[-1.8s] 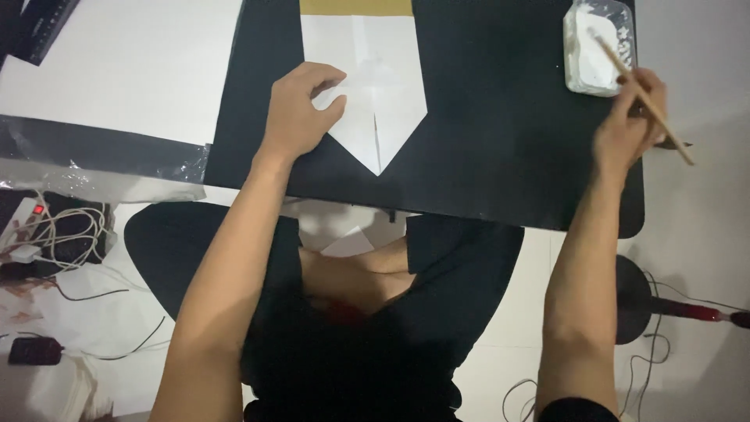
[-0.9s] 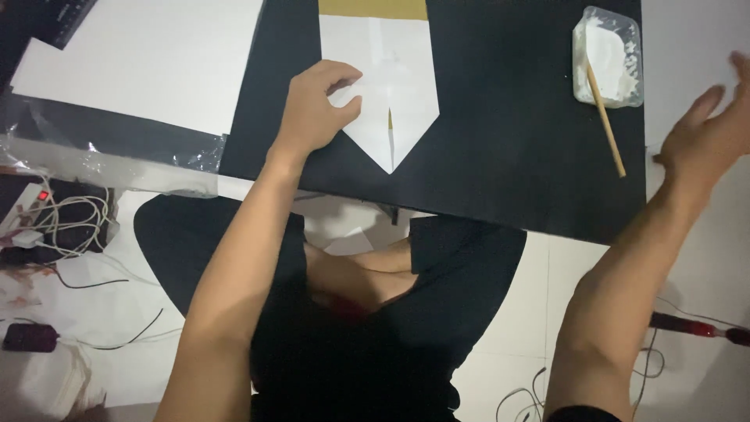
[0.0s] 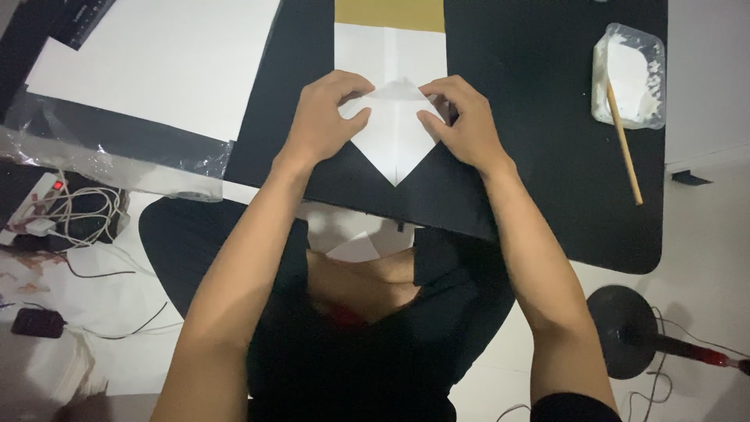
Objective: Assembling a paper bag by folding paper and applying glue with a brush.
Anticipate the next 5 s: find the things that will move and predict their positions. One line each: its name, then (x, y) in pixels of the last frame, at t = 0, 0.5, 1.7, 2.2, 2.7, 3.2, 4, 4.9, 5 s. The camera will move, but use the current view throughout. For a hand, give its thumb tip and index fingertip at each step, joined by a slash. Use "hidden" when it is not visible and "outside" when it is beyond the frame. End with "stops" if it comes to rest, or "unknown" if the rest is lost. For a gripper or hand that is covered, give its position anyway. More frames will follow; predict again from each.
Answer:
left hand: (363, 113)/(368, 90) (364, 114)/(375, 99) (389, 115)/(389, 122) (381, 116)/(387, 121) (383, 118)/(389, 126) (384, 119)/(391, 129) (386, 119)/(389, 129) (365, 178)/(377, 168) (367, 182)/(382, 173)
right hand: (423, 116)/(421, 94) (423, 117)/(414, 103) (414, 128)/(411, 129) (415, 126)/(412, 127) (413, 127)/(411, 128) (414, 129)/(410, 129) (419, 134)/(408, 128) (425, 183)/(416, 171) (427, 189)/(411, 174)

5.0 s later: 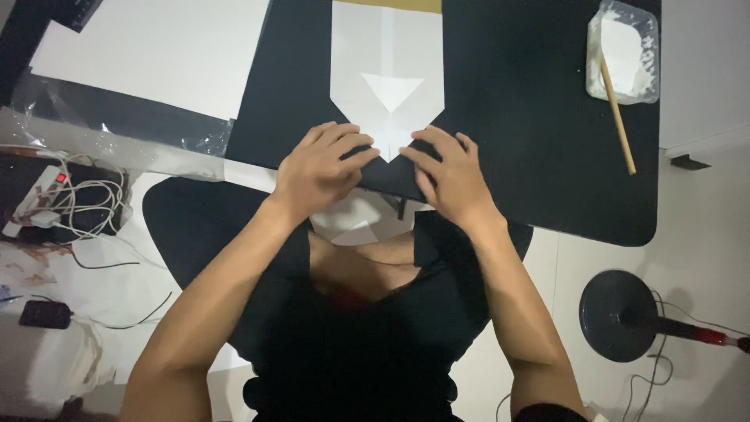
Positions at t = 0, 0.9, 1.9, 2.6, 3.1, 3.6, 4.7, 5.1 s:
white paper bag with a gold band: (388, 57) (390, 97) (390, 106) (384, 100) (385, 102) (389, 93) stops
left hand: (357, 163)/(373, 153) (377, 204)/(376, 188) (357, 189)/(352, 190) (360, 175)/(362, 184) (402, 188)/(395, 178) (406, 181)/(403, 187) (402, 179)/(393, 186) (371, 190)/(369, 174)
right hand: (420, 169)/(404, 154) (407, 198)/(409, 180) (408, 197)/(411, 188) (412, 191)/(415, 189) (412, 192)/(414, 189) (418, 185)/(419, 180) stops

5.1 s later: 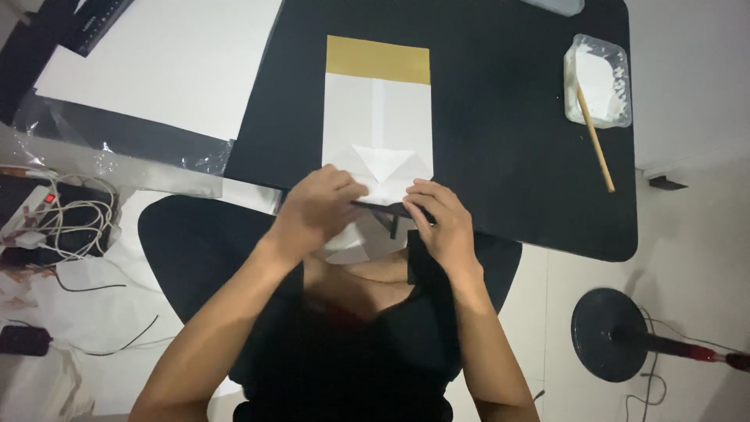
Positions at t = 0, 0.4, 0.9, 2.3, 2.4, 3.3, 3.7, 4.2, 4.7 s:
white paper bag with a gold band: (377, 118) (378, 116) (376, 119) (377, 114) (377, 114) (377, 109) (378, 112) (376, 102) (374, 94)
wooden glue brush: (592, 134) (592, 134) (592, 134) (592, 134) (592, 134) (592, 134) (592, 134) (592, 134) (584, 147)
left hand: (359, 210)/(357, 196) (355, 201)/(349, 196) (363, 193)/(347, 197) (391, 214)/(397, 202) (388, 212)/(397, 198) (372, 214)/(363, 186) (359, 204)/(350, 193) (356, 182)/(348, 175) (358, 172)/(354, 172)
right hand: (406, 203)/(406, 199) (406, 200)/(406, 197) (406, 196)/(408, 200) (402, 183)/(407, 188) (400, 182)/(406, 188) (400, 180)/(407, 185) (402, 184)/(407, 187) (413, 180)/(409, 175) (549, 164)/(568, 164)

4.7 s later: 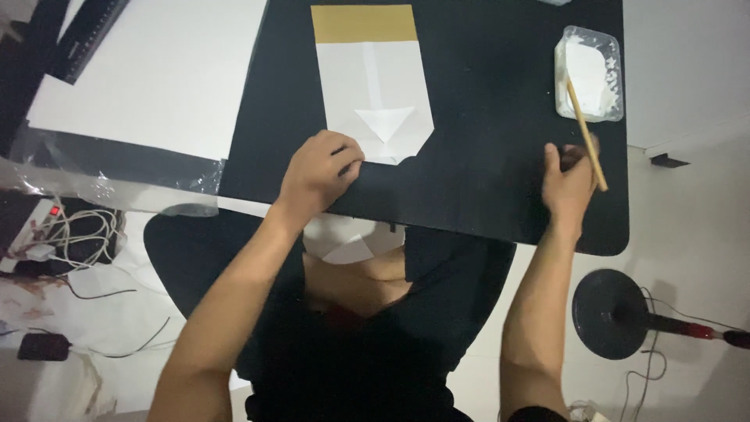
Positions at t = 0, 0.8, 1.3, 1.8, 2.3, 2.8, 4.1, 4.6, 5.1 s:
white paper bag with a gold band: (374, 82) (374, 81) (374, 83) (374, 83) (373, 84) (373, 86) (374, 79) (375, 96) (370, 98)
wooden glue brush: (584, 130) (647, 117) (650, 108) (635, 109) (613, 137) (602, 153) (599, 147) (530, 180) (534, 178)
left hand: (360, 160)/(357, 161) (355, 158)/(360, 155) (359, 159)/(362, 157) (361, 161)/(363, 159) (359, 162)/(363, 160) (359, 164)/(363, 161) (359, 160)/(361, 154) (364, 164)/(366, 158) (383, 169)/(392, 156)
right hand: (549, 148)/(569, 147) (645, 110)/(636, 101) (647, 102)/(640, 93) (632, 105)/(621, 99) (627, 155)/(622, 134) (612, 182)/(614, 159) (618, 175)/(612, 152) (554, 180)/(547, 179) (561, 182)/(548, 180)

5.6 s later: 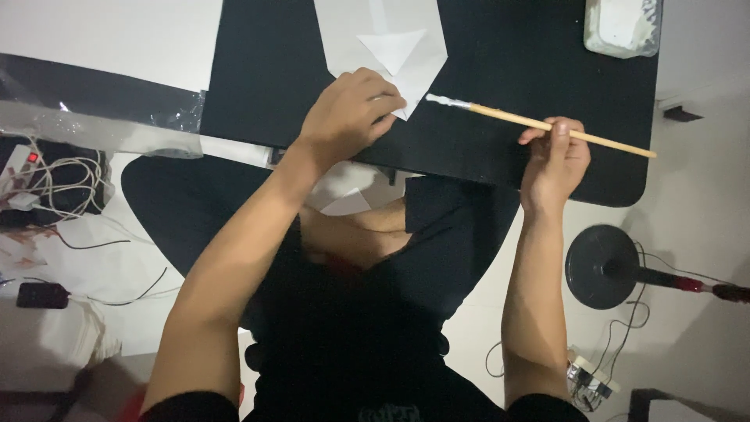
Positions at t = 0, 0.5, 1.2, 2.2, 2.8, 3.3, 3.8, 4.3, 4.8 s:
wooden glue brush: (541, 125) (539, 135) (545, 135) (556, 123) (563, 120) (559, 123) (582, 103) (564, 99) (521, 124)
left hand: (393, 113)/(402, 102) (394, 109)/(403, 104) (395, 107)/(403, 103) (394, 113)/(401, 92) (393, 108)/(402, 89) (394, 109)/(402, 88) (390, 114)/(392, 91) (372, 103)/(371, 101) (376, 100)/(369, 92)
right hand: (564, 124)/(548, 125) (550, 129)/(539, 128) (544, 128)/(539, 124) (556, 115)/(547, 115) (558, 112)/(549, 110) (552, 115)/(543, 114) (609, 97)/(589, 105) (587, 90)/(566, 94) (510, 119)/(512, 112)

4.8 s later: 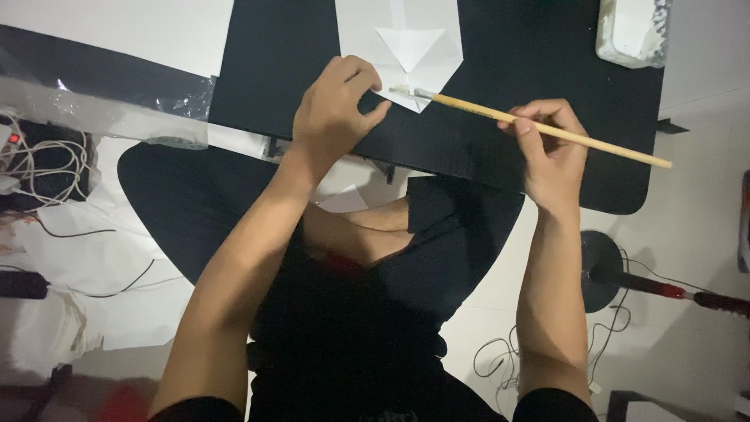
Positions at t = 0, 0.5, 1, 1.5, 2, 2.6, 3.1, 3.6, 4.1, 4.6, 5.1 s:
white paper bag with a gold band: (400, 26) (401, 29) (401, 32) (401, 34) (402, 38) (401, 30) (401, 30) (401, 31) (400, 32) (401, 27) (399, 7)
wooden glue brush: (530, 125) (520, 127) (522, 132) (531, 131) (539, 137) (558, 140) (559, 57) (549, 60) (565, 82) (724, 55) (710, 44)
left hand: (383, 95)/(377, 86) (385, 96)/(382, 70) (386, 96)/(382, 67) (387, 97)/(383, 69) (391, 94)/(385, 70) (388, 100)/(384, 68) (390, 97)/(383, 61) (389, 89)/(380, 55) (390, 91)/(380, 57) (383, 97)/(381, 59) (378, 92)/(375, 55)
right hand: (518, 120)/(521, 113) (497, 120)/(504, 115) (494, 127)/(500, 118) (504, 132)/(506, 119) (511, 139)/(511, 125) (531, 140)/(530, 128) (524, 58)/(531, 52) (497, 65)/(501, 59) (509, 82)/(519, 77) (722, 57)/(722, 53) (688, 32)/(695, 25)

